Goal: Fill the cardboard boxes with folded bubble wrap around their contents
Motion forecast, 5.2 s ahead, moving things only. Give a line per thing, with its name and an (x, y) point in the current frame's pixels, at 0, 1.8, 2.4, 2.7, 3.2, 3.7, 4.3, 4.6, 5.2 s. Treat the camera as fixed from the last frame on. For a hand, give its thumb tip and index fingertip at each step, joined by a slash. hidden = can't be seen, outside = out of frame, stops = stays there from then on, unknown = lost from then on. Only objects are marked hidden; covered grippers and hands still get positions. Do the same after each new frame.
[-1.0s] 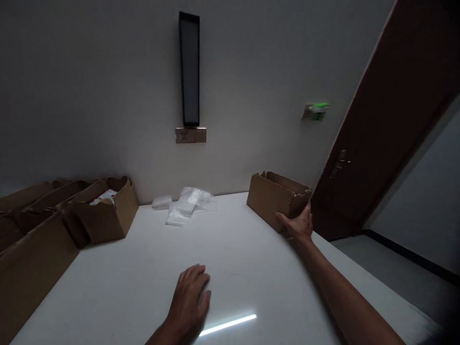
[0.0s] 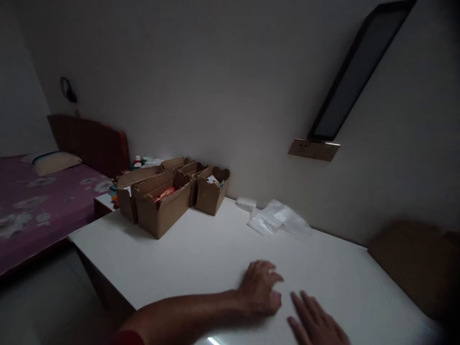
cardboard box with white and blue snack bags: (213, 190) (230, 258) (231, 233) (239, 234) stops
bubble wrap sheet: (286, 218) (286, 218) (290, 220) (293, 217) (291, 300) (279, 337) outside outside outside
right hand: (291, 319)/(286, 296) (267, 322)/(265, 289) (289, 236)/(285, 232) (299, 237)/(299, 231) (291, 332)/(280, 323) outside outside outside outside

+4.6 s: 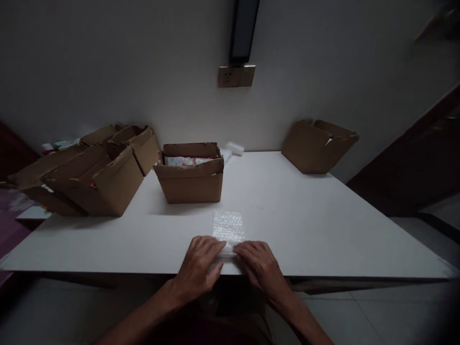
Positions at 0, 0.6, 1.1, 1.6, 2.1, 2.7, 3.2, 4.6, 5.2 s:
cardboard box with white and blue snack bags: (190, 174) (190, 174) (190, 174) (193, 173) (190, 207) (177, 203) (198, 211) hidden (321, 168)
bubble wrap sheet: (229, 233) (220, 246) (219, 250) (227, 235) (270, 183) (191, 212) (198, 216) hidden hidden
left hand: (217, 262)/(225, 244) (211, 261)/(218, 243) (208, 252)/(217, 229) (178, 173)/(183, 161) (168, 225)/(179, 226) (159, 232)/(163, 225) (158, 241)/(151, 228) (240, 221)/(242, 209) (238, 222)/(245, 212)
right hand: (240, 254)/(231, 252) (231, 255)/(223, 251) (228, 247)/(225, 234) (230, 234)/(227, 232) (274, 190)/(276, 181) (195, 199)/(196, 203) (237, 234)/(233, 218) unknown

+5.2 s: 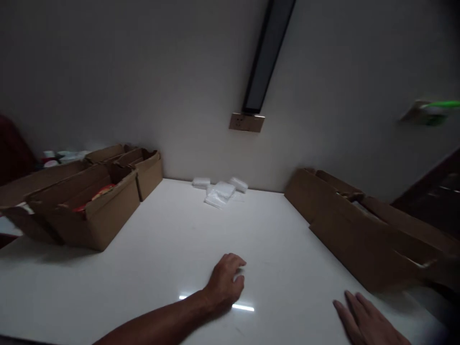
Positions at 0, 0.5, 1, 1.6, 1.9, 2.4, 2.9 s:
cardboard box with red snack bags: (90, 208) (90, 208) (90, 208) (90, 208) (99, 200) (193, 300) (201, 285)
left hand: (238, 279)/(247, 267) (217, 263)/(221, 253) (222, 263)/(224, 248) (179, 220)/(181, 201) (106, 198)/(118, 193) (111, 308)/(138, 301) (116, 294)/(103, 269)
right hand: (335, 302)/(338, 293) (259, 214)/(267, 211) (225, 194)/(228, 190) (222, 224)/(224, 217) (226, 220)/(226, 217) unknown

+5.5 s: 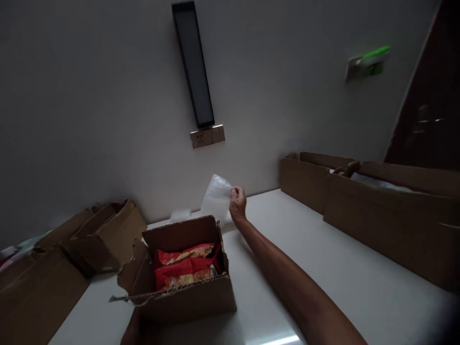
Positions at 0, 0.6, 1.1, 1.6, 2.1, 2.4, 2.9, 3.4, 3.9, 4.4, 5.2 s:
cardboard box with red snack bags: hidden (164, 294) (164, 294) (164, 294) (164, 294) (164, 294) (164, 294) (164, 294) (170, 288) outside outside
bubble wrap sheet: (217, 198) outside outside outside outside outside outside outside outside outside outside
right hand: (230, 188)/(229, 189) (285, 268)/(283, 261) outside outside outside outside outside outside outside outside/(363, 319) outside

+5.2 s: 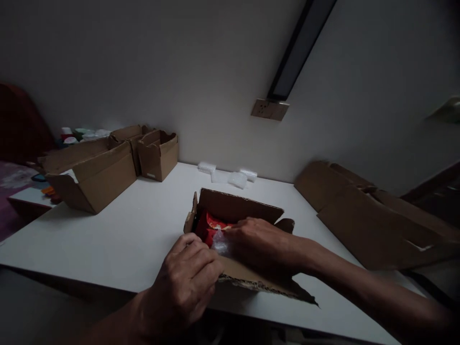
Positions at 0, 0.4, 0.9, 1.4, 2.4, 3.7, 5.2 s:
cardboard box with red snack bags: (241, 247) (238, 248) (240, 249) (224, 244) (300, 203) (311, 186) (311, 186)
small cardboard box with red packets: (158, 155) (158, 155) (158, 155) (158, 155) (158, 155) (158, 155) (190, 201)
bubble wrap sheet: (223, 243) (228, 244) (235, 246) (235, 246) (235, 246) hidden hidden
left hand: (211, 271)/(229, 270) (211, 269)/(228, 268) (199, 267)/(206, 250) (185, 265)/(180, 243) (277, 217)/(274, 201) (293, 243)/(289, 235) (169, 233)/(154, 208)
right hand: (236, 246)/(233, 248) (238, 244)/(234, 241) (262, 243)/(244, 239) (268, 289)/(263, 254) (303, 226)/(334, 215) (294, 215)/(291, 217) (225, 233)/(228, 211)

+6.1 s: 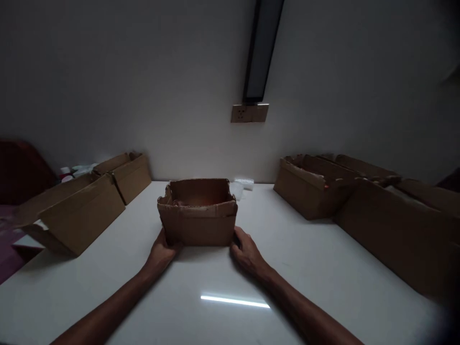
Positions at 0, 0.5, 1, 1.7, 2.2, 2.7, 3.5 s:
bubble wrap sheet: (236, 191) (237, 187) (249, 225) (272, 330) outside outside (229, 312)
left hand: (180, 243)/(174, 225) (182, 236)/(176, 224) (176, 239)/(168, 221) outside/(254, 338) outside outside (212, 336)/(220, 305)
right hand: (236, 244)/(226, 226) (237, 201)/(234, 194) (262, 221)/(259, 225) outside/(285, 344) outside/(272, 319) (266, 317)/(258, 311) outside/(230, 339)

